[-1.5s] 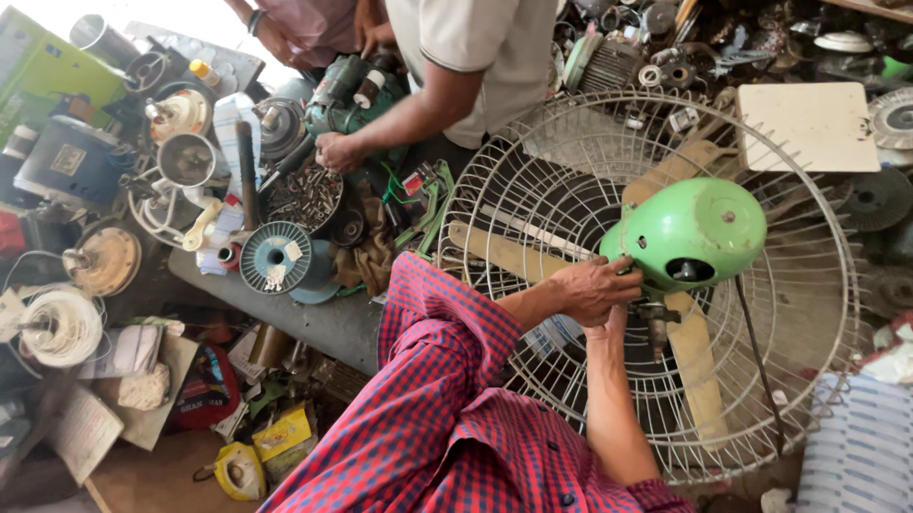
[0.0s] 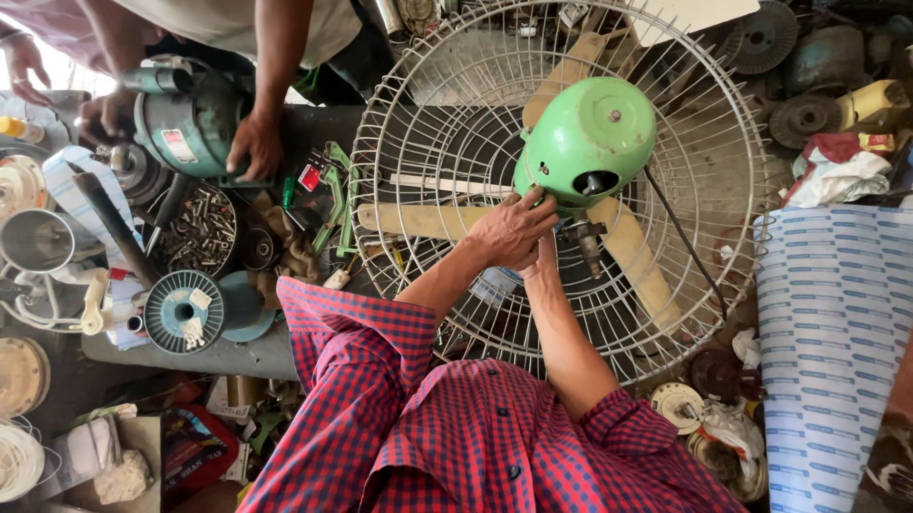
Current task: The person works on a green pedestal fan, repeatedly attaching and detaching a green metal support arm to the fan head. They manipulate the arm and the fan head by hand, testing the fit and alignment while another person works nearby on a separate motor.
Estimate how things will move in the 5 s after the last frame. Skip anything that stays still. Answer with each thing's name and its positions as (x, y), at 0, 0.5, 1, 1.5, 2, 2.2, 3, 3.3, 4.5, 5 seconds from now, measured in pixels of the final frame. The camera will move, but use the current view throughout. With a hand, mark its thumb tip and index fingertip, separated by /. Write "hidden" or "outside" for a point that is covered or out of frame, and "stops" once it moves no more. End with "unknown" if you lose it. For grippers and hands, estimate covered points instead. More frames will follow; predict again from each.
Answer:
green metal support arm: hidden hidden hidden hidden hidden hidden (497, 233) (470, 258) stops
left hand: (529, 246)/(545, 221) (531, 251)/(544, 224) (529, 248)/(546, 222) (529, 250)/(544, 225) (528, 251)/(544, 224) (530, 254)/(545, 224) (486, 258)/(484, 207) (369, 341)/(358, 317) (414, 359)/(408, 347) (397, 356)/(381, 337)
right hand: (544, 214)/(529, 206) (543, 213)/(531, 203) (544, 214)/(531, 202) (543, 214)/(532, 202) (543, 212)/(529, 201) (545, 214)/(530, 202) (568, 292)/(561, 291) (582, 300)/(572, 294) (543, 378)/(536, 371) (486, 375)/(484, 365)

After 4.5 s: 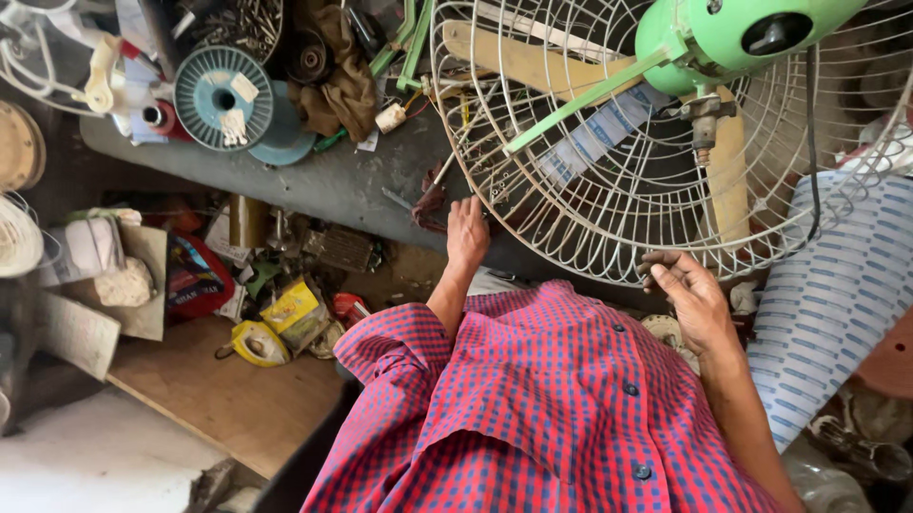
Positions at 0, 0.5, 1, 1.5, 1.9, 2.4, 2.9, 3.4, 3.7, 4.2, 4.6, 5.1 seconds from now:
small metal bolt: hidden hidden hidden (521, 209) (531, 201) (582, 175) (614, 154) (604, 151) (597, 148) (586, 145) (606, 171) (575, 211)
left hand: (480, 219)/(479, 204) (477, 209)/(463, 184) (515, 210)/(515, 181) (518, 215)/(514, 181) (531, 212)/(525, 181) (541, 186)/(537, 156) (506, 137)/(509, 100) (577, 121)/(587, 90) (614, 124)/(625, 82) (578, 144)/(580, 97) (508, 187)/(507, 159) (567, 225)/(572, 179)
right hand: (655, 269)/(645, 261) (600, 251)/(595, 240) (530, 205)/(538, 201) (537, 220)/(534, 208) (545, 213)/(546, 198) (587, 182)/(583, 176) (617, 160)/(616, 153) (626, 136)/(613, 143) (612, 133)/(603, 145) (605, 149)/(602, 149) (615, 181)/(619, 177) (586, 218)/(586, 215)

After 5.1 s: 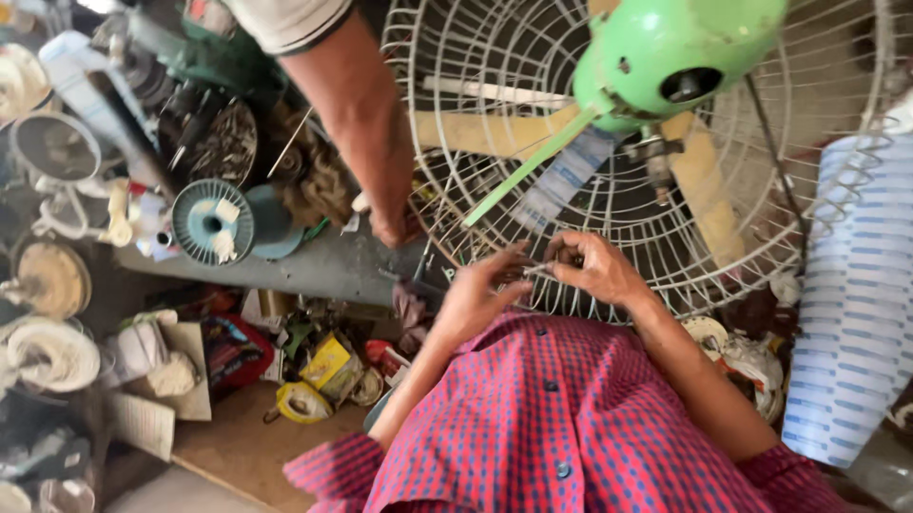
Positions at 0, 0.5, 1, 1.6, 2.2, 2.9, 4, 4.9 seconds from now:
green metal support arm: (528, 167) (528, 167) (546, 154) (526, 172) (513, 196) (513, 202) (527, 186) (524, 188)
left hand: (526, 287)/(522, 242) (498, 277)/(499, 245) (512, 178)/(519, 157) (570, 108)/(575, 97) (579, 109)/(585, 101) (580, 101)/(581, 92) (596, 93)/(584, 76) (597, 84)/(585, 79)
right hand: (549, 270)/(550, 265) (548, 257)/(550, 253) (590, 242)/(591, 238) (590, 231)/(591, 234) (587, 215)/(586, 222) (587, 210)/(588, 219) (582, 213)/(583, 226) (543, 147)/(547, 175)

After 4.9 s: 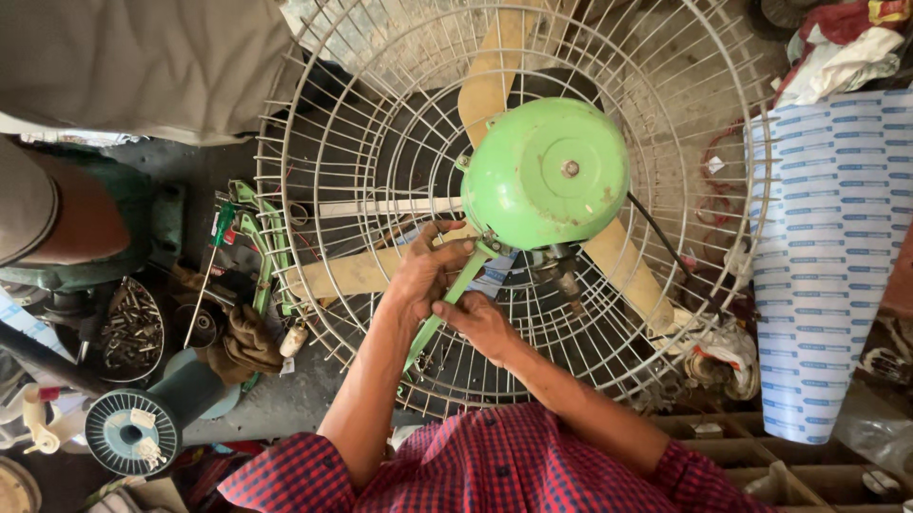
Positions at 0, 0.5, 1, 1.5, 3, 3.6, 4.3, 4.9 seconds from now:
green metal support arm: (445, 305) (440, 302) (447, 289) (450, 284) (458, 246) (456, 248) (453, 241) (448, 248)
left hand: (468, 248)/(461, 226) (471, 255)/(462, 223) (476, 250)/(460, 215) (477, 245)/(462, 207) (479, 223)/(464, 182) (479, 225)/(463, 183) (473, 219)/(442, 166) (469, 223)/(452, 180)
right hand: (437, 309)/(451, 327) (452, 322)/(452, 317) (555, 240)/(629, 132) (563, 312)/(556, 305) (454, 202)/(453, 200) (454, 192)/(460, 195) (462, 195)/(467, 187) (464, 213)/(471, 207)

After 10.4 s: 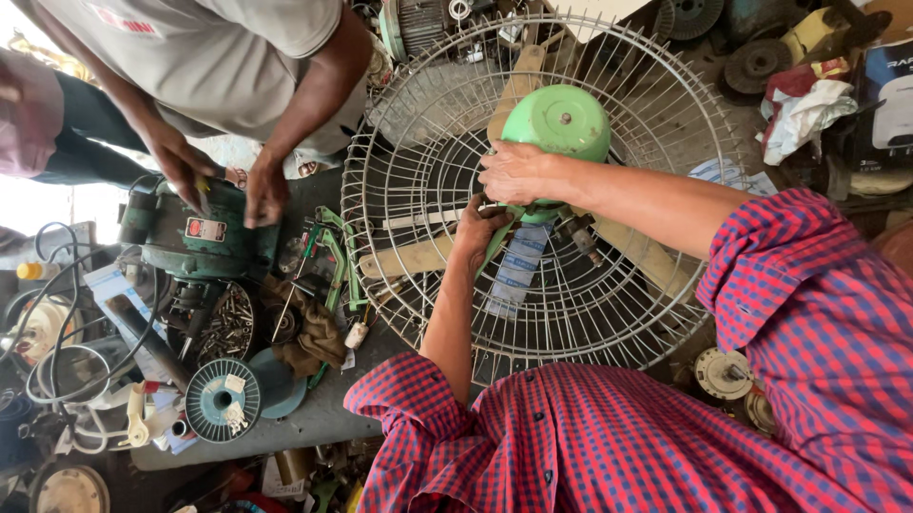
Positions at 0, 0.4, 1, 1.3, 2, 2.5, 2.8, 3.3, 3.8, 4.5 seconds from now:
right hand: (502, 153)/(505, 169) (500, 145)/(504, 165) (511, 202)/(515, 195) (501, 155)/(506, 169) (499, 148)/(500, 167) (498, 212)/(506, 202) (498, 213)/(505, 208) (499, 216)/(506, 210) (508, 208)/(512, 203) (507, 209)/(506, 207)

